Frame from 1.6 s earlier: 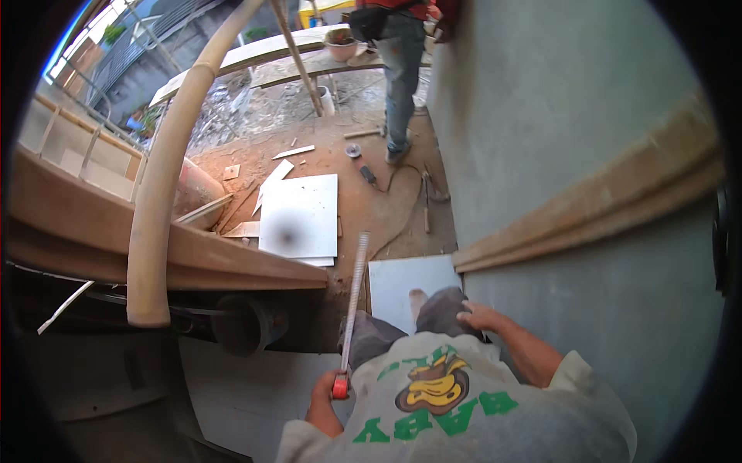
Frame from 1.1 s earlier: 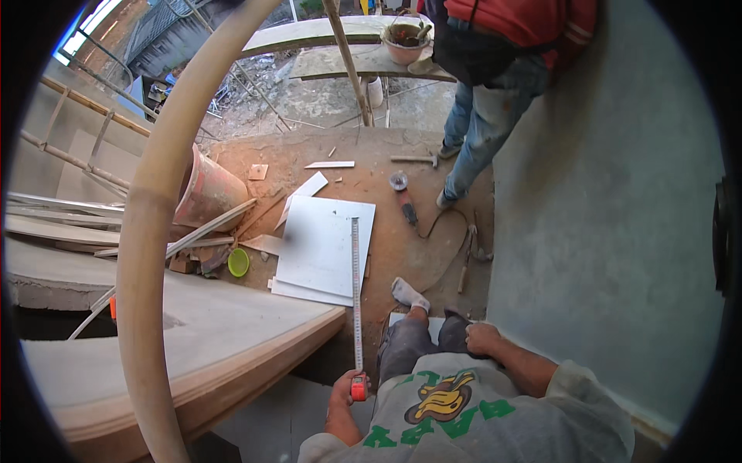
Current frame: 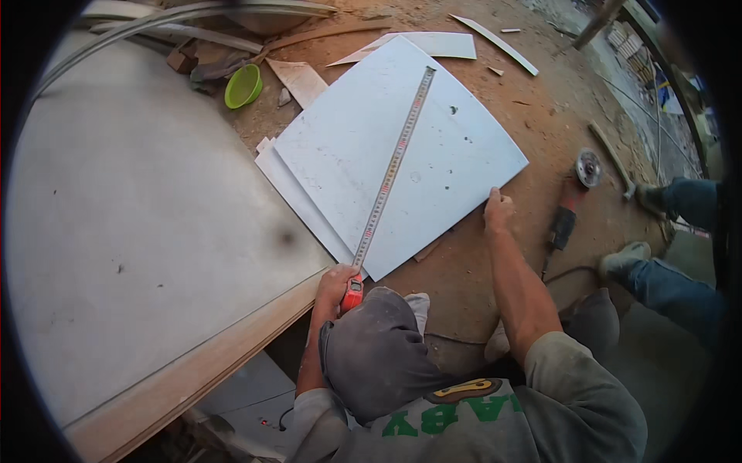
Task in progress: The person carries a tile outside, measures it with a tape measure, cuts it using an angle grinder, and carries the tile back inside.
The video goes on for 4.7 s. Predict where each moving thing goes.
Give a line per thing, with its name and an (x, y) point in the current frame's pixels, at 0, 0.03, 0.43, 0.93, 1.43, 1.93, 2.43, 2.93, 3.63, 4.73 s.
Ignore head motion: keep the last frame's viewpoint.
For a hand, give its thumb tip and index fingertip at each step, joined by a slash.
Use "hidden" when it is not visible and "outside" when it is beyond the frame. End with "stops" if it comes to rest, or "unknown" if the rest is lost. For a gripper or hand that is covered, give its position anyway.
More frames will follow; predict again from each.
red tape measure: (352, 295) (356, 291) (361, 290) (368, 250) (308, 223) (276, 226) (302, 208) (310, 232) (294, 202) (280, 184)
left hand: (357, 273)/(352, 278) (358, 269)/(357, 275) (364, 271)/(364, 279) (379, 223)/(376, 230) (333, 203)/(331, 211) (299, 207)/(299, 214) (315, 191)/(313, 196) (322, 212)/(322, 218) (299, 186)/(300, 188) (288, 169)/(289, 170)
right hand: (490, 198)/(492, 208) (494, 188)/(495, 199) (515, 161)/(514, 168) (540, 102)/(548, 82) (521, 98)/(510, 72) (445, 67)/(437, 58) (422, 66)/(420, 65) (436, 79)/(437, 78) (400, 66)/(399, 65) (390, 56)/(388, 55)

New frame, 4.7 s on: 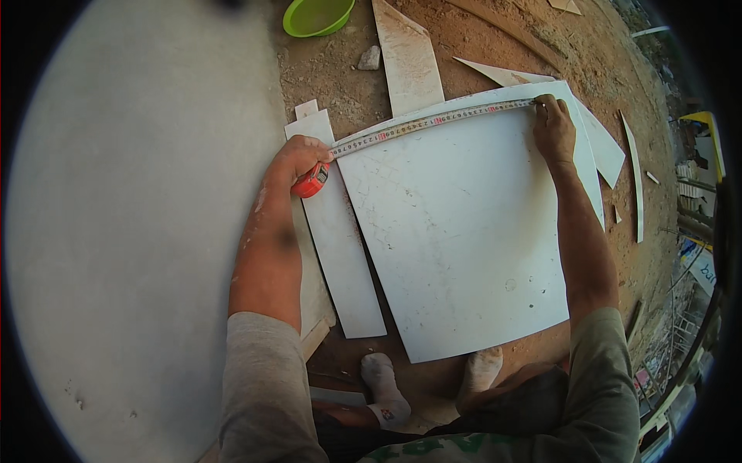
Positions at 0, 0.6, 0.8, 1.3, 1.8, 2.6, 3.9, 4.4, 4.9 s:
red tape measure: (311, 181) (311, 179) (310, 178) (309, 178) (311, 176) (312, 179) (332, 224) (381, 357) (391, 374)
left hand: (329, 157)/(330, 156) (331, 154)/(330, 154) (331, 154)/(330, 153) (327, 154)/(326, 155) (327, 154)/(327, 154) (330, 154)/(330, 154) (343, 189)/(342, 194) (397, 331)/(395, 330) (404, 353)/(401, 350)
right hand: (542, 106)/(539, 101) (539, 108)/(538, 102) (540, 108)/(539, 101) (538, 106)/(537, 101) (531, 92)/(530, 87) (534, 91)/(533, 87) (555, 150)/(554, 146) (573, 296)/(574, 290) (572, 321)/(572, 316)

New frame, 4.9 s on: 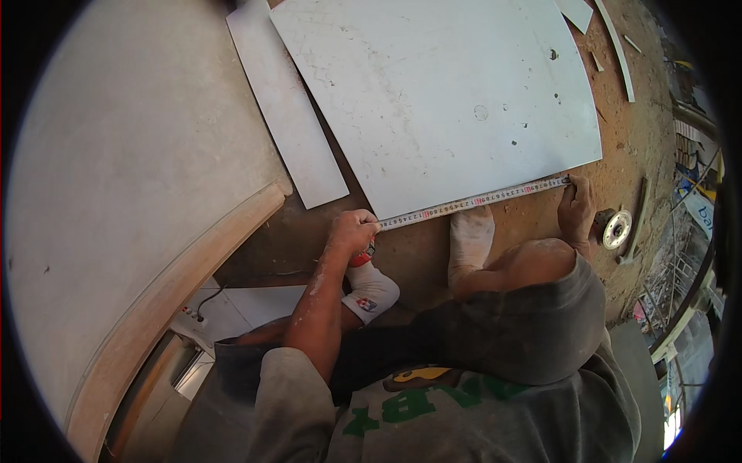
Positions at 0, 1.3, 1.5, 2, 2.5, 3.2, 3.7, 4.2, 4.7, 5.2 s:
red tape measure: (363, 253) (363, 252) (362, 252) (361, 251) (355, 244) (518, 129) (616, 86) (616, 93) stops
long white tile strip: (286, 106) (286, 106) (286, 106) (286, 106) (286, 106) (286, 106) (282, 92) (275, 98) (344, 90) (473, 77)
left hand: (376, 228)/(374, 227) (370, 229)/(367, 229) (370, 227)/(368, 228) (368, 227)/(366, 227) (370, 215)/(369, 216) (439, 113)/(412, 102) (344, 173)/(296, 161) (326, 182)/(271, 168) (345, 148)/(328, 146) (449, 47)/(444, 52)
right hand: (572, 182)/(571, 178) (568, 172)/(567, 169) (568, 173)/(567, 171) (564, 189)/(565, 185) (577, 124)/(576, 120) (512, 143)/(513, 111) (600, 79)/(627, 86) (415, 140)/(418, 123) (399, 150)/(389, 139) (554, 184)/(540, 186)

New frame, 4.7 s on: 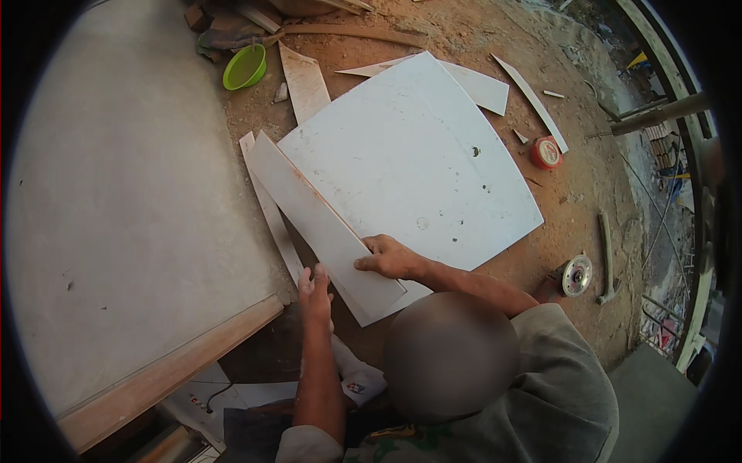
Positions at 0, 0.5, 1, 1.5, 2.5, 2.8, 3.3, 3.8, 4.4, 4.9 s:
long white tile strip: (321, 222) (424, 194) (437, 176) (432, 176) (433, 180) (434, 180) (431, 182) (429, 186) (444, 183) (443, 184)
left hand: (324, 267)/(315, 266) (391, 175)/(392, 178) (364, 135)/(348, 135) (369, 80)/(358, 79) (372, 94)/(363, 86) (372, 91)/(363, 85) (370, 87)/(362, 81) (368, 83)/(364, 80) (377, 79)/(372, 79) (371, 80)/(365, 77)
right hand: (362, 264)/(356, 257) (493, 261)/(484, 267) (498, 256)/(495, 258) (492, 258)/(484, 261) (492, 265)/(485, 272) (491, 266)/(484, 272) (487, 266)/(483, 276) (489, 265)/(484, 271) (499, 265)/(495, 271) (494, 271)/(491, 279)

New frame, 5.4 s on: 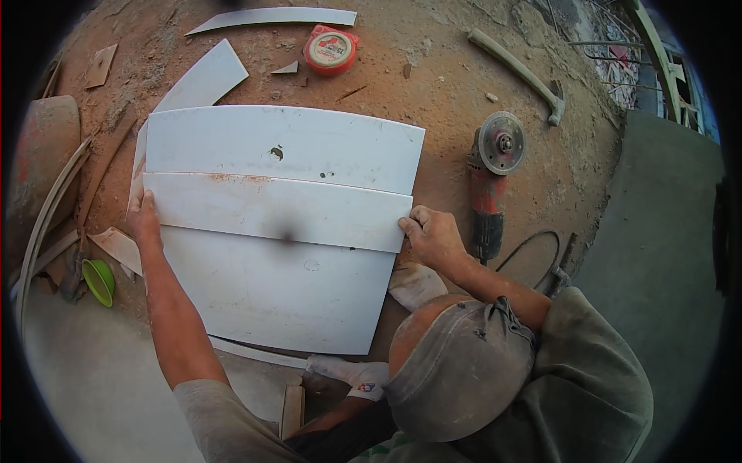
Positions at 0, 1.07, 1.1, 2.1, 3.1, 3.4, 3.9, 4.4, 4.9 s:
long white tile strip: (274, 210) (260, 209) (260, 208) (272, 210) (254, 225) stops
red and black angle grinder: (490, 186) (490, 186) (490, 186) (490, 186) (493, 186) (424, 176) (382, 192) (434, 199) (436, 189)
left hand: (147, 192)/(148, 186) (150, 193)/(147, 188) (150, 193)/(147, 189) (145, 197)/(144, 190) (372, 246)/(345, 227) (466, 255)/(420, 219) (444, 270)/(406, 233) (460, 271)/(435, 230) (466, 251)/(414, 231)
right hand: (404, 222)/(411, 227) (410, 221)/(415, 229) (410, 221)/(415, 229) (405, 224)/(411, 229) (475, 203)/(492, 186) (430, 191)/(427, 160) (407, 164)/(380, 158) (465, 171)/(403, 187) (448, 183)/(426, 177)

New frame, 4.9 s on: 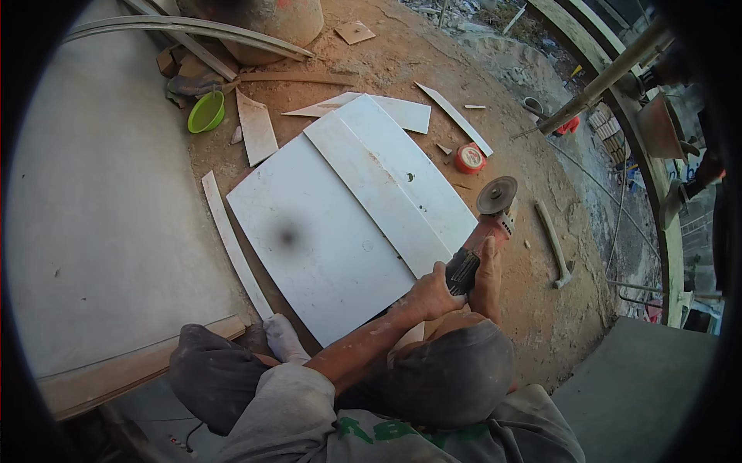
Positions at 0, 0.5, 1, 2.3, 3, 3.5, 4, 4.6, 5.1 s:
long white tile strip: (376, 191) (380, 196) (379, 195) (368, 185) (367, 185) (371, 188) (307, 240) stops
red and black angle grinder: (480, 240) (509, 267) (497, 268) (433, 184) (359, 106) (462, 175) (402, 199) (325, 186) (325, 135)
left hand: (467, 300)/(441, 276) (405, 241)/(377, 201) (403, 243)/(376, 202) (409, 245)/(382, 202) (411, 246)/(385, 205) (397, 187)/(357, 165) (322, 230)/(284, 219) (355, 238)/(328, 222) (333, 237)/(291, 203)
right hand: (488, 240)/(474, 241) (507, 284)/(513, 265) (503, 291)/(509, 270) (438, 203)/(442, 185) (359, 121)/(372, 114) (456, 189)/(457, 185) (401, 209)/(395, 211) (305, 229)/(337, 212) (329, 163)/(341, 150)

